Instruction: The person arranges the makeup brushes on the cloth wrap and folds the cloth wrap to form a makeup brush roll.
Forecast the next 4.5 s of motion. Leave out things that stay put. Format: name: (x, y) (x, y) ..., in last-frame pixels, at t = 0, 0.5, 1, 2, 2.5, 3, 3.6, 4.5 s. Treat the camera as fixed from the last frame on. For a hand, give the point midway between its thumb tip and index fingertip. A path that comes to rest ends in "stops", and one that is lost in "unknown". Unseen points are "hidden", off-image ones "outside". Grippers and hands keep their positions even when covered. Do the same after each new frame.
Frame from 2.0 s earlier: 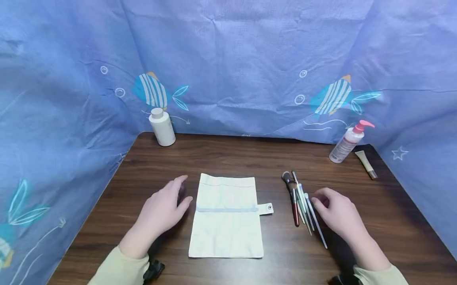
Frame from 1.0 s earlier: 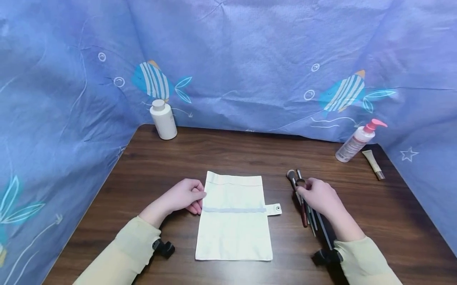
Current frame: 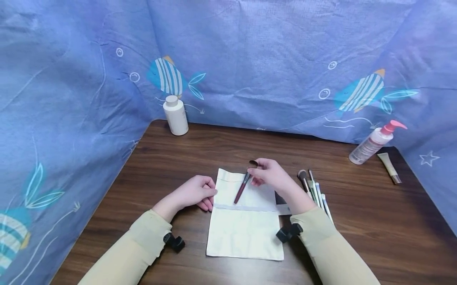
red-handled makeup brush: (244, 183) (227, 190) (223, 204) (224, 210) stops
cream-handled angled makeup brush: (310, 194) (310, 194) (310, 194) (310, 194) (310, 196) (310, 197) (304, 196) (280, 184)
left hand: (216, 194) (216, 194) (216, 193) (216, 194) (217, 194) (217, 194) (217, 192) (220, 179)
right hand: (250, 173) (229, 177) (225, 191) (245, 180) (293, 181) (305, 184) (305, 183) (282, 172)

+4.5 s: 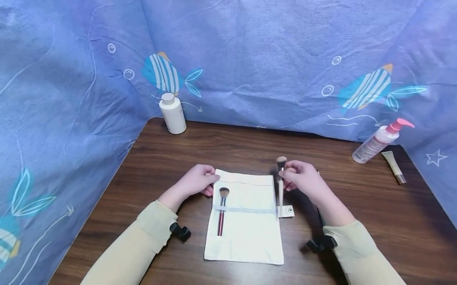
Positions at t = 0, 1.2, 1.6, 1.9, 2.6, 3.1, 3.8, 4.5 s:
cream-handled angled makeup brush: (281, 186) (240, 186) (238, 191) (237, 197) (237, 206) (237, 209) stops
green makeup brush: (318, 206) (318, 206) (318, 206) (318, 206) (318, 206) (318, 206) (318, 206) (324, 217)
right hand: (282, 172) (243, 173) (242, 177) (239, 183) (238, 193) (240, 197) (267, 196) (310, 196)

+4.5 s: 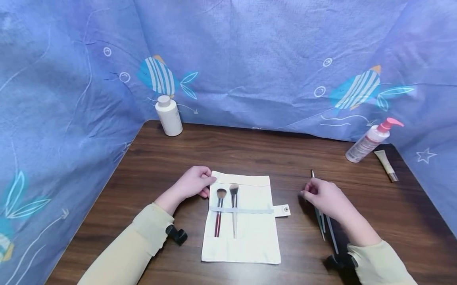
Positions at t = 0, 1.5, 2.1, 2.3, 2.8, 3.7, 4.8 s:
green makeup brush: (318, 215) (309, 204) (295, 197) (286, 192) (266, 188) (250, 180) (244, 198)
right hand: (305, 194) (309, 191) (297, 185) (288, 180) (272, 176) (256, 169) (247, 180)

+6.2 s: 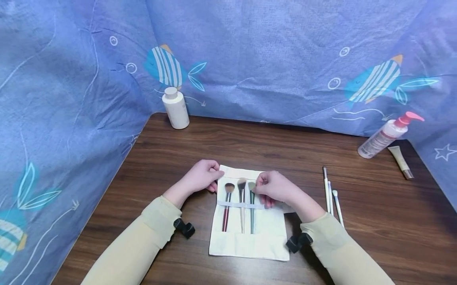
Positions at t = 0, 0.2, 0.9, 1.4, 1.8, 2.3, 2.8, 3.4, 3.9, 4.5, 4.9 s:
slim white brush with dark tip: (327, 189) (327, 189) (327, 189) (326, 190) (325, 190) (326, 189) (323, 181) (299, 180) (274, 182) (265, 185) (262, 192)
right hand: (257, 193) (262, 190) (322, 179) (329, 176) (325, 178) (326, 174) (325, 165) (302, 163) (280, 164) (270, 168) (266, 173)

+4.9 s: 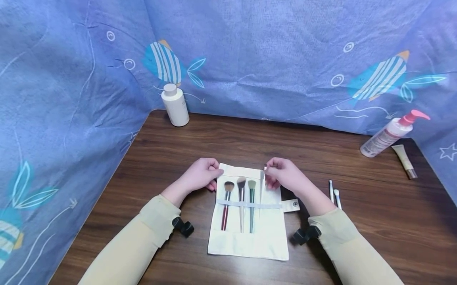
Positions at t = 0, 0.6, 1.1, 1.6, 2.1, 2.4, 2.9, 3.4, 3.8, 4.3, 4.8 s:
slim white brush with dark tip: (262, 191) (260, 200) stops
slim pale blue makeup brush: (332, 197) (332, 197) (332, 197) (332, 197) (332, 197) (332, 197) (336, 207) (331, 199) (309, 193) (281, 184) (276, 181)
right hand: (266, 172) (265, 188) (265, 187) (286, 180) (332, 185) (335, 191) (329, 191) (329, 182) (309, 177) (285, 167) (279, 166)

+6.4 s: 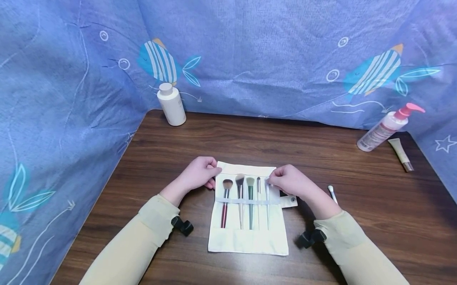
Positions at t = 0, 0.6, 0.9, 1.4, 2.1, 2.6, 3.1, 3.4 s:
slim lavender brush with white tip: (334, 198) (334, 198) (334, 198) (334, 198) (341, 216) (332, 213) (307, 193) (290, 180)
right hand: (269, 184) (282, 179) (297, 180) (328, 189) (335, 204) (327, 197) (304, 180) (292, 168)

